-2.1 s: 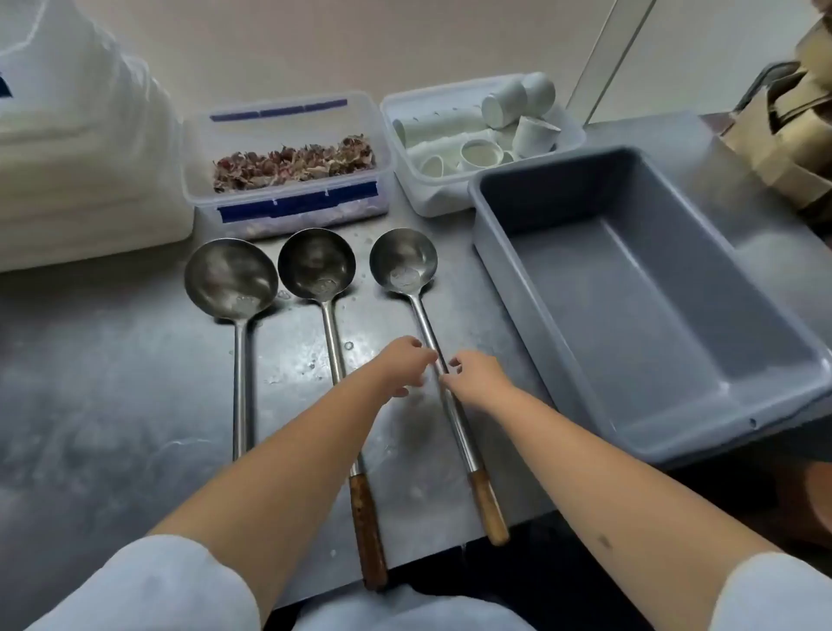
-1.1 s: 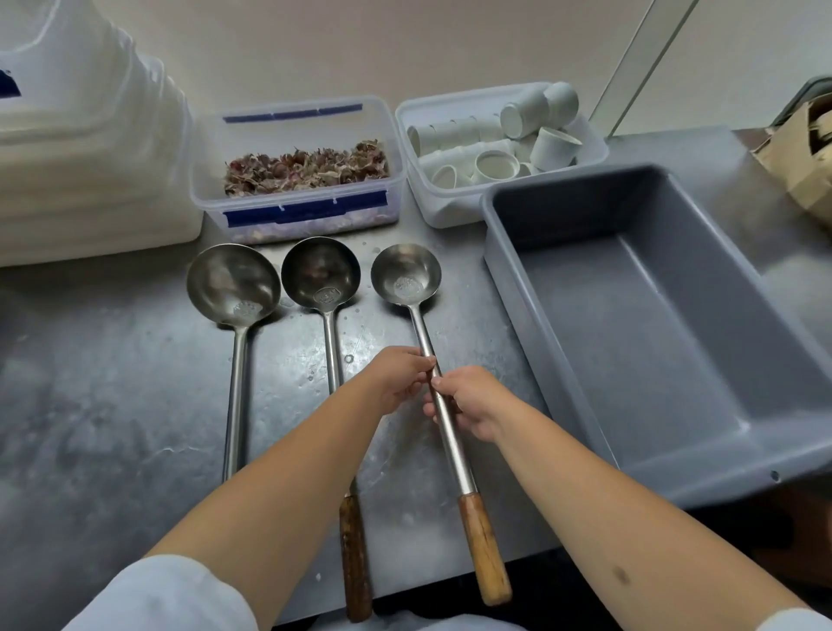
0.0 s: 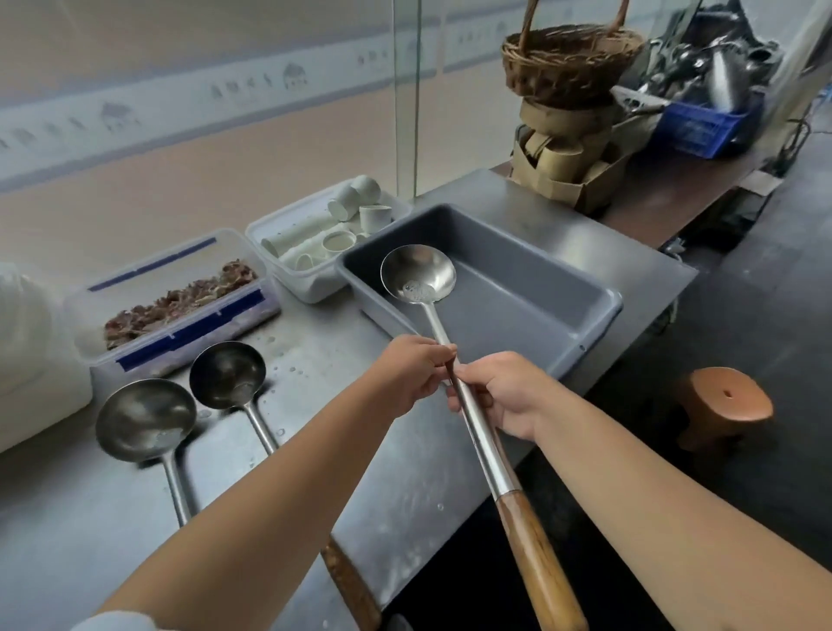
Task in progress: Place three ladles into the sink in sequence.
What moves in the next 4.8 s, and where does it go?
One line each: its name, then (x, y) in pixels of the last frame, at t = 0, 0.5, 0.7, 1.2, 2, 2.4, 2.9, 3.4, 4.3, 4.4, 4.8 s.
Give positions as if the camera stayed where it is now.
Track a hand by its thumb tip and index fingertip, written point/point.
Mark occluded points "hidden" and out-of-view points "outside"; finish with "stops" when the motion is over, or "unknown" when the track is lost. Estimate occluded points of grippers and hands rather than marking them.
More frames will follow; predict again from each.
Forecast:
small ladle with light wooden handle: (462, 390) (791, 540) outside hidden hidden hidden hidden hidden hidden hidden hidden
left hand: (452, 351)/(453, 363) (784, 470)/(788, 483) outside unknown
right hand: (453, 371)/(441, 383) (789, 501)/(759, 510) outside unknown

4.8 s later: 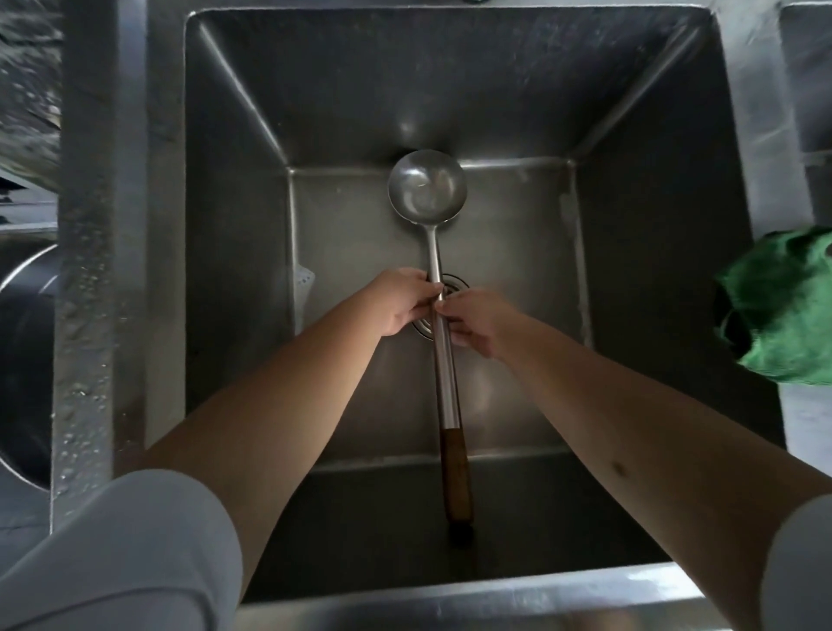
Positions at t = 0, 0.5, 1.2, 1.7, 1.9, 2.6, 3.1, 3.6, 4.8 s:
left hand: (440, 292)/(442, 289) (433, 283)/(414, 270) (490, 410)/(423, 122) unknown
right hand: (434, 309)/(434, 308) (439, 291)/(469, 248) (536, 392)/(625, 141) outside/(785, 368) outside/(654, 408) unknown

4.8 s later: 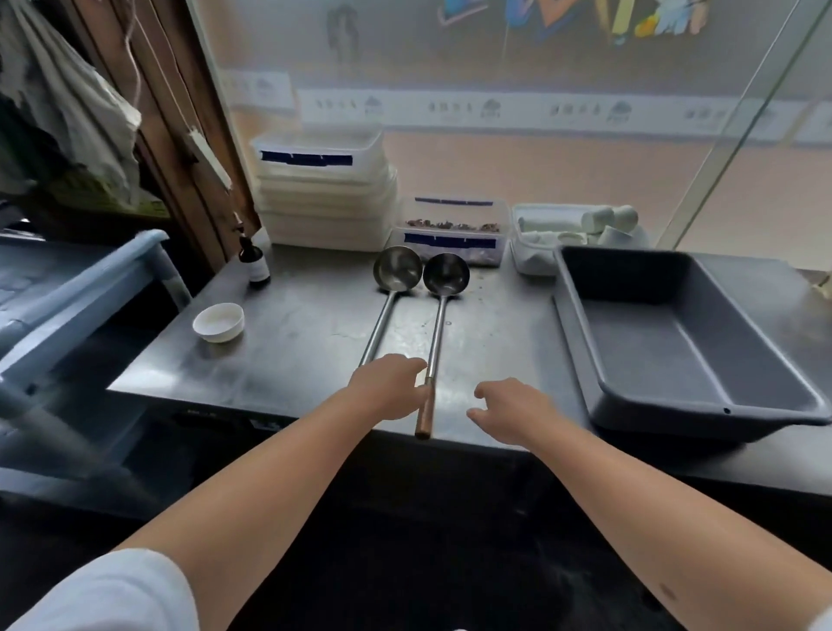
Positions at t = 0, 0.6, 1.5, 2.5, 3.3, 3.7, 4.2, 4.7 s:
medium ladle with dark wooden handle: (435, 341) (435, 341) (436, 341) (443, 319) (505, 297) (563, 352) outside hidden
left hand: (428, 381)/(423, 362) (438, 333)/(429, 331) (437, 339)/(434, 344) (446, 307)/(446, 315) (512, 275)/(508, 281) (583, 327)/(577, 330) outside unknown
right hand: (468, 403)/(478, 392) (462, 330)/(466, 339) (435, 327)/(437, 328) (444, 300)/(442, 304) (510, 269)/(509, 269) (595, 318)/(593, 318) outside unknown

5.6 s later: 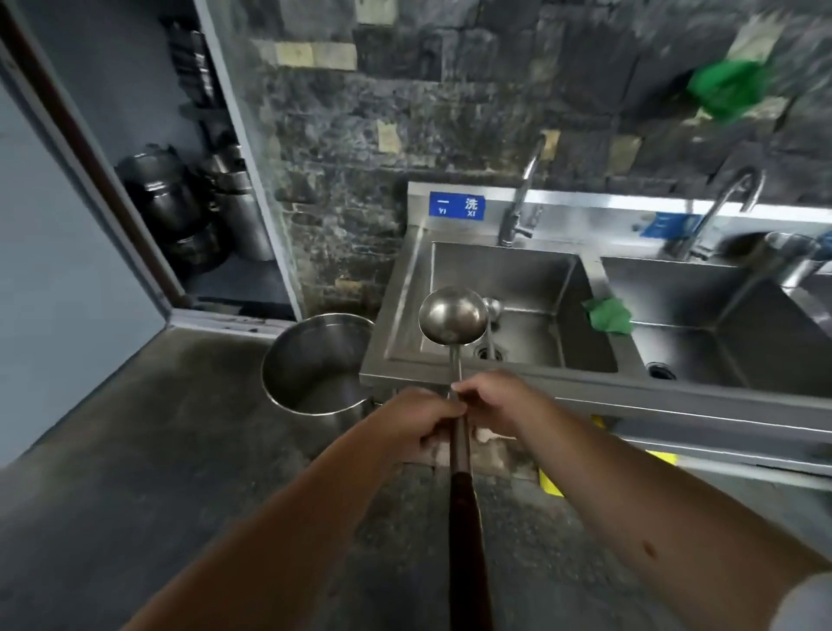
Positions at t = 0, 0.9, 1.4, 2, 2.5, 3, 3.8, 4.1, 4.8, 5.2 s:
medium ladle with dark wooden handle: (460, 449) (532, 333) (519, 338) (515, 350) (515, 350) (516, 349) (516, 349) (516, 349) (516, 349) hidden
left hand: (463, 408)/(460, 418) (535, 304)/(536, 309) (519, 317)/(520, 322) (515, 338)/(516, 334) (521, 346)/(524, 345) (522, 315)/(520, 327) (520, 256)/(504, 249) (524, 253)/(504, 242) (430, 265)/(399, 251) (201, 441)/(140, 420)
right hand: (452, 392)/(453, 394) (526, 301)/(527, 299) (512, 313)/(510, 316) (509, 332)/(507, 334) (505, 324)/(503, 341) (521, 323)/(518, 333) (531, 258)/(534, 252) (532, 259)/(536, 253) (428, 265)/(425, 251) (205, 411)/(197, 380)

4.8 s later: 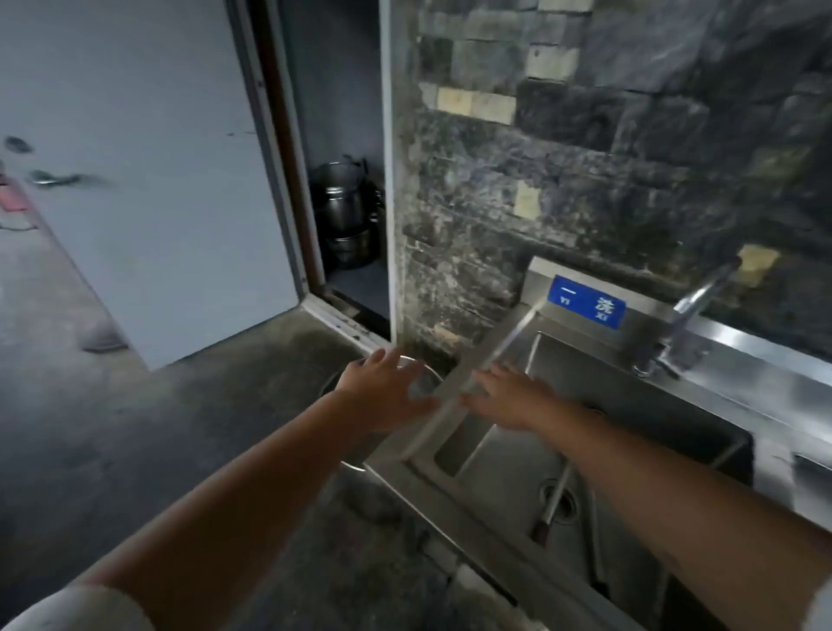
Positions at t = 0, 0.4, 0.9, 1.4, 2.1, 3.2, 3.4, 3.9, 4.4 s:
left hand: (442, 402)/(427, 360) (39, 532)/(24, 470) outside unknown
right hand: (451, 395)/(471, 366) (77, 491)/(126, 436) outside unknown

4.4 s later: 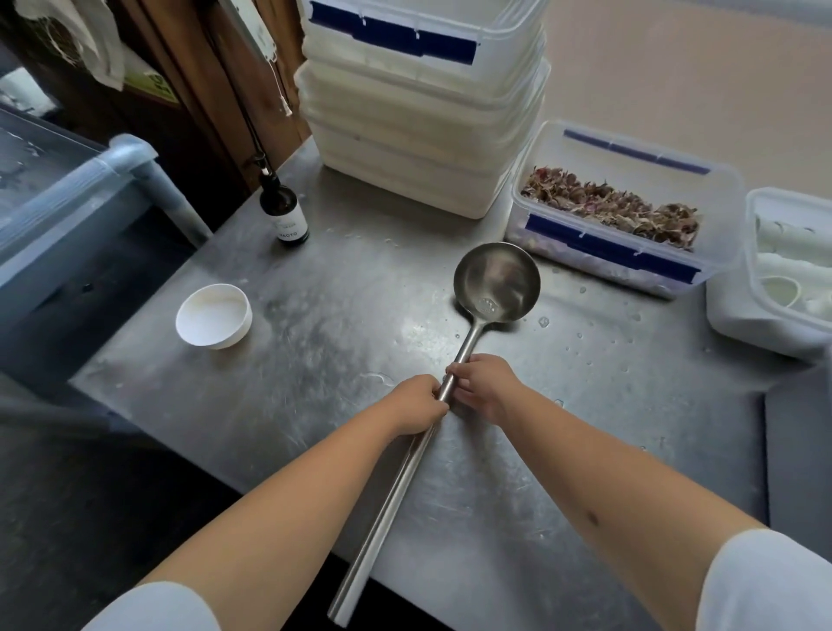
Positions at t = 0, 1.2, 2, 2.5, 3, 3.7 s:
large all-steel ladle: (433, 416) (543, 469) outside hidden hidden hidden
left hand: (443, 408)/(443, 408) (579, 441)/(579, 449) outside unknown
right hand: (452, 372)/(450, 370) (568, 386)/(564, 390) outside unknown

